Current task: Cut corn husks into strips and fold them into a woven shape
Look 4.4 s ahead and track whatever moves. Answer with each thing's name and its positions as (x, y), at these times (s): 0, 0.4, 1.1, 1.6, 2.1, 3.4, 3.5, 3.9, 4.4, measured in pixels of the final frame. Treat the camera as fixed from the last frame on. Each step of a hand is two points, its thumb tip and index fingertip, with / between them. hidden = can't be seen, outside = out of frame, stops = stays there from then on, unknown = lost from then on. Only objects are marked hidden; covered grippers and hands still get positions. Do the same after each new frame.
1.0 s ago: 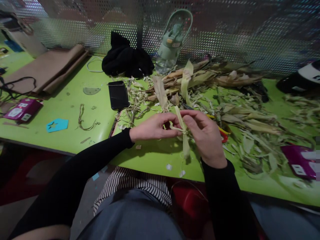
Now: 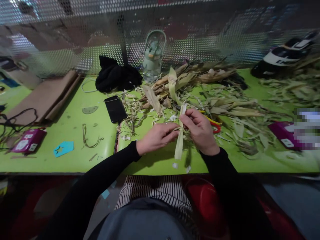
woven corn husk strips: (181, 129) (194, 149) (171, 124) (169, 105) (168, 108) (166, 112) (166, 112) (164, 111) (168, 109)
left hand: (182, 132)/(178, 138) (196, 155)/(187, 155) (179, 132)/(171, 133) (171, 104)/(170, 112) (172, 107)/(171, 110) (168, 114)/(166, 114) (168, 115)/(165, 115) (165, 110)/(165, 116) (165, 108)/(166, 113)
right hand: (178, 115)/(183, 120) (190, 129)/(192, 135) (168, 114)/(169, 110) (173, 99)/(173, 99) (171, 106)/(170, 104) (165, 111)/(165, 107) (165, 110)/(165, 107) (167, 111)/(166, 112) (173, 107)/(172, 110)

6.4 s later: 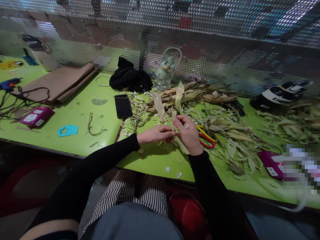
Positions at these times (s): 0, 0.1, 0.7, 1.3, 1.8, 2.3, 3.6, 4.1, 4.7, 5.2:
woven corn husk strips: (174, 132) (172, 119) (171, 117) (172, 120) (170, 116) (169, 117) (172, 119) (176, 123) (174, 125) (173, 119)
left hand: (176, 133)/(173, 138) (172, 121)/(175, 125) (168, 120)/(170, 119) (170, 121)/(170, 122) (171, 116)/(172, 120) (171, 118)/(168, 116) (173, 121)/(168, 121) (177, 125)/(174, 124) (172, 126)/(171, 124) (171, 120)/(172, 118)
right hand: (174, 118)/(176, 119) (181, 117)/(185, 112) (171, 121)/(170, 126) (170, 125)/(171, 132) (173, 121)/(171, 127) (167, 124)/(173, 116) (175, 121)/(175, 121) (187, 117)/(184, 123) (171, 129)/(175, 139) (175, 121)/(170, 126)

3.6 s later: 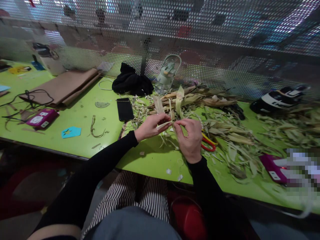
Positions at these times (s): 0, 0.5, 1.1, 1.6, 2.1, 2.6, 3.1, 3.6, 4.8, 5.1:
woven corn husk strips: (172, 122) (176, 126) (174, 127) (173, 122) (171, 124) (171, 124) (177, 130) (174, 126) (172, 128) (173, 129)
left hand: (173, 124)/(169, 124) (177, 128)/(174, 127) (172, 128)/(172, 127) (172, 123)/(172, 121) (172, 126)/(172, 121) (172, 124)/(167, 130) (180, 127)/(168, 136) (173, 125)/(171, 131) (171, 130)/(169, 129) unknown
right hand: (175, 124)/(175, 124) (186, 120)/(184, 126) (171, 132)/(176, 142) (175, 124)/(170, 129) (171, 125)/(170, 127) (172, 127)/(173, 133) (178, 128)/(182, 136) (177, 124)/(177, 132) (175, 127)/(173, 131) (175, 127)/(174, 132)

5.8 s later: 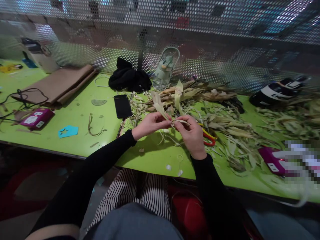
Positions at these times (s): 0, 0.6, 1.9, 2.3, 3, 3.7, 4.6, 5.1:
woven corn husk strips: (173, 121) (171, 120) (169, 116) (167, 119) (166, 116) (164, 115) (169, 121) (169, 120)
left hand: (172, 123)/(172, 121) (163, 122)/(174, 120) (171, 118)/(167, 117) (170, 121)/(167, 120) (167, 116)/(168, 115) (166, 117)/(164, 116) (171, 121)/(168, 123) (172, 121)/(169, 123)
right hand: (173, 121)/(175, 121) (181, 116)/(182, 116) (170, 122)/(171, 123) (165, 127)/(167, 131) (164, 126)/(160, 123) (168, 121)/(170, 122) (171, 121)/(175, 118) (171, 121)/(171, 120)

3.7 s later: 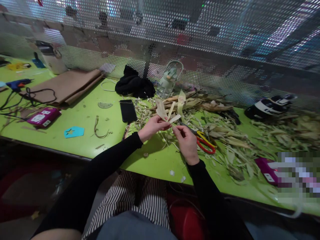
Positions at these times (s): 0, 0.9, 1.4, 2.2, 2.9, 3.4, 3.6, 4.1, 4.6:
woven corn husk strips: (169, 122) (173, 127) (174, 127) (172, 126) (172, 129) (172, 129) (175, 131) (176, 131) (171, 132)
left hand: (171, 124)/(169, 123) (176, 128)/(172, 130) (177, 128)/(174, 129) (178, 129)/(177, 134) (174, 134)/(173, 139) (174, 131)/(173, 137) (175, 131)/(175, 137) (173, 134)/(176, 139) (172, 130)/(172, 136)
right hand: (173, 127)/(174, 129) (176, 128)/(179, 125) (175, 128)/(175, 127) (175, 130)/(172, 127) (178, 128)/(171, 125) (176, 128)/(173, 119) (178, 128)/(177, 121) (179, 129)/(178, 130) (176, 132)/(173, 133)

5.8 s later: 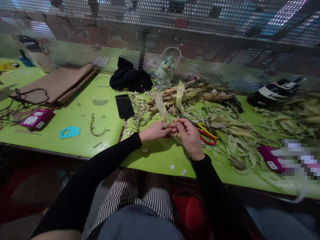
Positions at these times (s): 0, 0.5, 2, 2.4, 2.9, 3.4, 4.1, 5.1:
left hand: (174, 128)/(174, 135) (173, 125)/(174, 131) (172, 128)/(174, 129) (172, 129)/(175, 130) (172, 128)/(175, 128) (173, 128)/(175, 128) (173, 126)/(175, 127) (174, 126)/(173, 120)
right hand: (176, 122)/(172, 121) (176, 122)/(171, 115) (176, 127)/(175, 127) (175, 128)/(176, 128) (174, 127)/(175, 126) (175, 126)/(172, 125) (176, 125)/(174, 124) (169, 130)/(175, 114)

